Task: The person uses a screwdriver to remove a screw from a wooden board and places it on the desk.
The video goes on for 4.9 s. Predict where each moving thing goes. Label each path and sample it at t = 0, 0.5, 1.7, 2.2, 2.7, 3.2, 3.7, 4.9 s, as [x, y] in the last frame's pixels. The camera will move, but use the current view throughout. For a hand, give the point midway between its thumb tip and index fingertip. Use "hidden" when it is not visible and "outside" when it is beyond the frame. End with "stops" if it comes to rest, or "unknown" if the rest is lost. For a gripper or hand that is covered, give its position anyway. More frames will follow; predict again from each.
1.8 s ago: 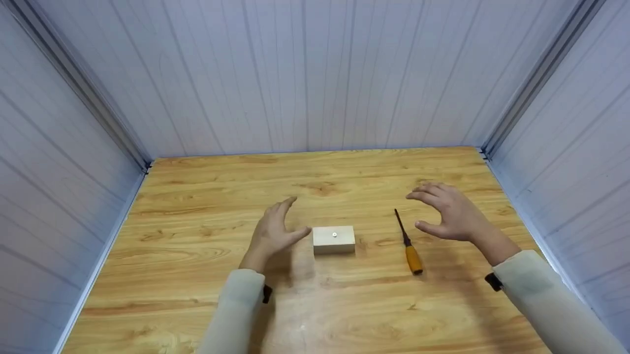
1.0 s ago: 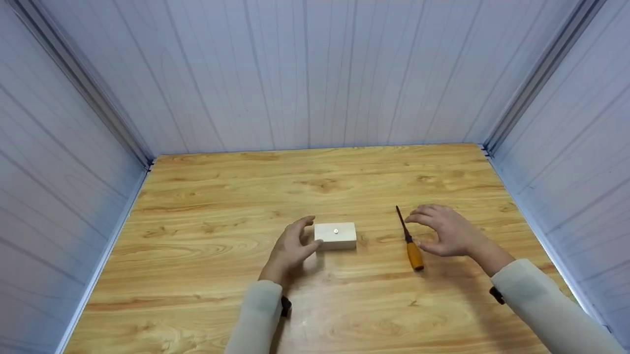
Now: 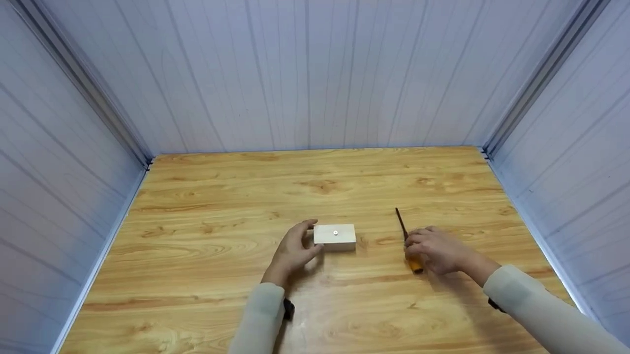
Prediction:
orange-handled screwdriver: [409, 246] [409, 246] [404, 212] [394, 201] [370, 205] [351, 208] [348, 208] [341, 207]
right hand: [411, 256] [405, 263] [396, 217] [393, 196] [373, 194] [353, 199] [348, 201] [336, 194]

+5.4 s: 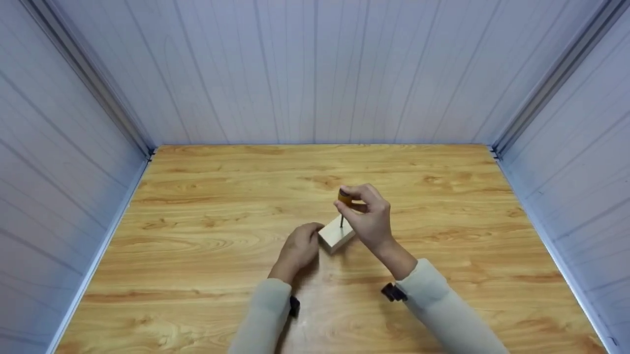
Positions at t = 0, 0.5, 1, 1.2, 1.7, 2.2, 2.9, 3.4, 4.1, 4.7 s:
right hand: [336, 197] [340, 187] [337, 190] [338, 191] [339, 188] [339, 185] [341, 183] [339, 180] [343, 188] [342, 181]

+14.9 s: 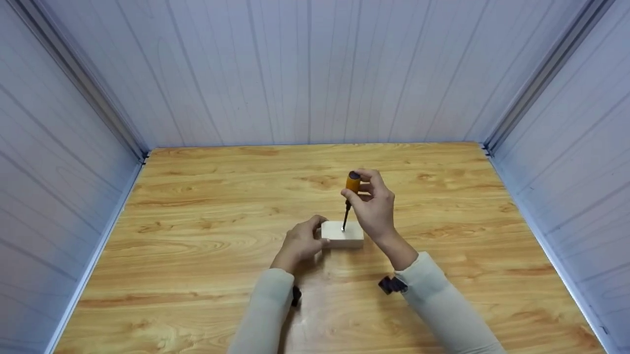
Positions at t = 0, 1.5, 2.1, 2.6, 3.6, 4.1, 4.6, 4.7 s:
right hand: [344, 180] [338, 192] [347, 178] [335, 186] stops

